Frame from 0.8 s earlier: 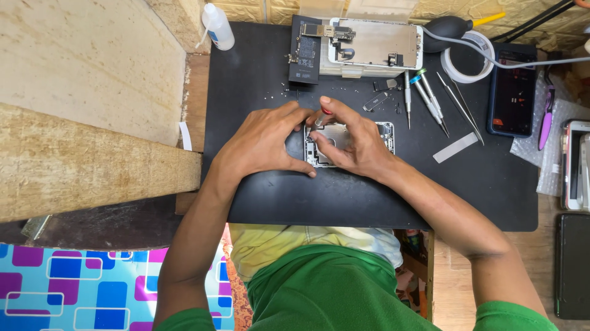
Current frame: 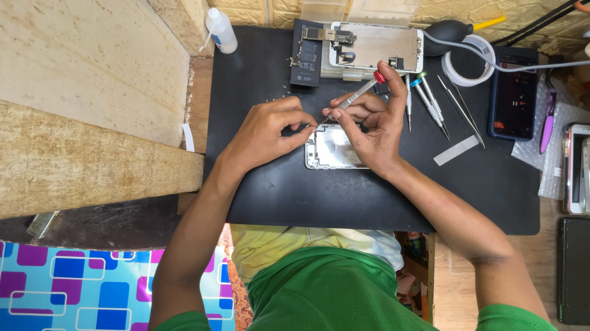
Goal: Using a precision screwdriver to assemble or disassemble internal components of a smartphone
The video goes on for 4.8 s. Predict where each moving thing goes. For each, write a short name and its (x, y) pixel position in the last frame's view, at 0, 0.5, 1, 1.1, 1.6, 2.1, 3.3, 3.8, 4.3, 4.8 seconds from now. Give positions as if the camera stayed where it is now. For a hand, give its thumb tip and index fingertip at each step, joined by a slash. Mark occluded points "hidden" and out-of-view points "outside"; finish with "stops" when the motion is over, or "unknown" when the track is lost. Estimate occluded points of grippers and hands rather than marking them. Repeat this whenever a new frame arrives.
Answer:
red-capped precision screwdriver: (355, 96) (371, 84) (371, 85) (370, 85) (347, 101) (320, 135) (318, 133) (320, 133) (345, 102) (342, 97)
left hand: (312, 130)/(313, 127) (306, 105)/(306, 112) (306, 103)/(307, 103) (306, 104)/(309, 100) (303, 102)/(307, 101) (301, 99)/(303, 100) (300, 100)/(303, 102) stops
right hand: (338, 109)/(386, 63) (351, 95)/(407, 53) (352, 95)/(403, 54) (352, 95)/(403, 55) (347, 112)/(338, 93) (318, 139)/(316, 132) (312, 138)/(314, 129) (318, 137)/(314, 131) (336, 111)/(330, 108) (336, 103)/(328, 98)

